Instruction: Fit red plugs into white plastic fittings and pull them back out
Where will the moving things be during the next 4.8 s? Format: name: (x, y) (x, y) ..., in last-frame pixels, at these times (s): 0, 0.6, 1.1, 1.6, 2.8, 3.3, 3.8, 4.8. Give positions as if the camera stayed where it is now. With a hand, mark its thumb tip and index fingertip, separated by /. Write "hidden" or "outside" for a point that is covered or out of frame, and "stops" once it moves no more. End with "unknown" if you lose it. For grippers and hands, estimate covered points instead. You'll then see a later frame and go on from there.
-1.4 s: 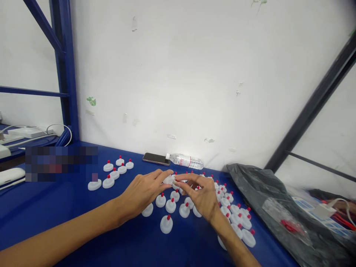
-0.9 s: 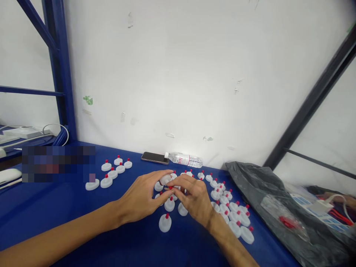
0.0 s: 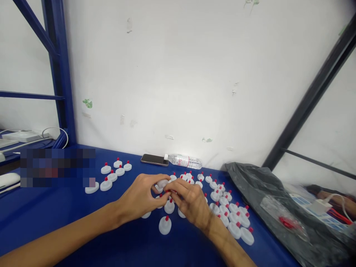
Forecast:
white plastic fitting with red plug: (162, 184) (151, 179) hidden hidden (141, 188) stops
white plastic fitting with red plug: (92, 188) (92, 188) (92, 188) (92, 188) (92, 188) (103, 196) (104, 200) (107, 207)
white plastic fitting with red plug: (106, 185) (106, 185) (106, 185) (106, 185) (106, 185) (116, 191) (118, 196) (121, 203)
white plastic fitting with red plug: (112, 177) (112, 177) (112, 177) (112, 177) (112, 177) (121, 182) (124, 186) (128, 192)
white plastic fitting with red plug: (120, 171) (120, 171) (120, 171) (120, 171) (120, 171) (126, 175) (129, 178) (135, 184)
white plastic fitting with red plug: (127, 167) (127, 167) (127, 167) (127, 167) (127, 167) (133, 175) (137, 177) (143, 181)
white plastic fitting with red plug: (118, 164) (118, 164) (118, 164) (118, 164) (118, 164) (136, 168) (141, 170) (148, 173)
white plastic fitting with red plug: (106, 169) (106, 169) (106, 169) (106, 169) (106, 169) (129, 168) (133, 171) (139, 176)
white plastic fitting with red plug: (223, 239) (223, 239) (223, 239) (225, 237) (219, 241) (217, 247) stops
white plastic fitting with red plug: hidden (215, 222) (215, 222) (212, 222) (204, 227) (201, 231) stops
white plastic fitting with red plug: (247, 236) (247, 236) (247, 236) (243, 234) (233, 232) (229, 232) stops
left hand: (166, 193)/(172, 185) (153, 171)/(156, 176) (154, 172)/(159, 176) (153, 173)/(159, 177) unknown
right hand: (170, 188)/(163, 191) (186, 174)/(181, 167) (232, 161)/(219, 168) (218, 160)/(205, 172) (205, 172)/(206, 171) (201, 173)/(203, 171) (195, 173)/(197, 171) (202, 173)/(203, 174)

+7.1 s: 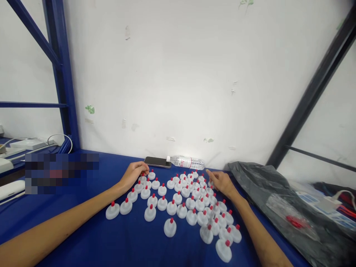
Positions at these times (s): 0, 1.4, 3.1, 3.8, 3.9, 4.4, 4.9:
left hand: (151, 165)/(151, 163) (141, 160)/(139, 158) (146, 166)/(145, 164) (152, 169)/(150, 167) stops
right hand: (204, 173)/(209, 183) (204, 172)/(210, 183) (207, 176)/(207, 179) (206, 174)/(206, 171) (206, 174)/(207, 170) (207, 174)/(208, 169) (205, 176)/(206, 171)

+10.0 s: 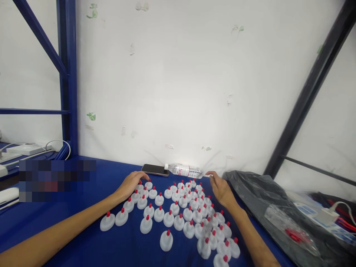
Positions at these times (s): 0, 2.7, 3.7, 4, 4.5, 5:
white plastic fitting: hidden (148, 186) (148, 186) (163, 181) (173, 197) (173, 198)
right hand: (211, 175)/(206, 175) (210, 181)/(207, 183) (210, 180)/(207, 182) (199, 178)/(198, 172) (172, 204)/(166, 188) (170, 204)/(165, 192)

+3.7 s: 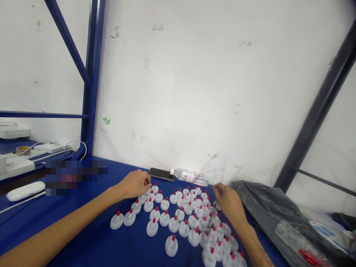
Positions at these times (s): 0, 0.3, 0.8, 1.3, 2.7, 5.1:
white plastic fitting: (155, 189) (169, 186) (180, 202) (179, 203) hidden hidden
left hand: (153, 184)/(151, 180) (163, 185)/(167, 186) (169, 200)/(180, 204) (167, 202)/(169, 210) (146, 189)/(146, 183) (173, 210)/(174, 212)
right hand: (217, 187)/(213, 190) (206, 185)/(204, 179) (178, 209)/(174, 192) (177, 208)/(172, 196) (224, 196)/(229, 196) (174, 216)/(173, 205)

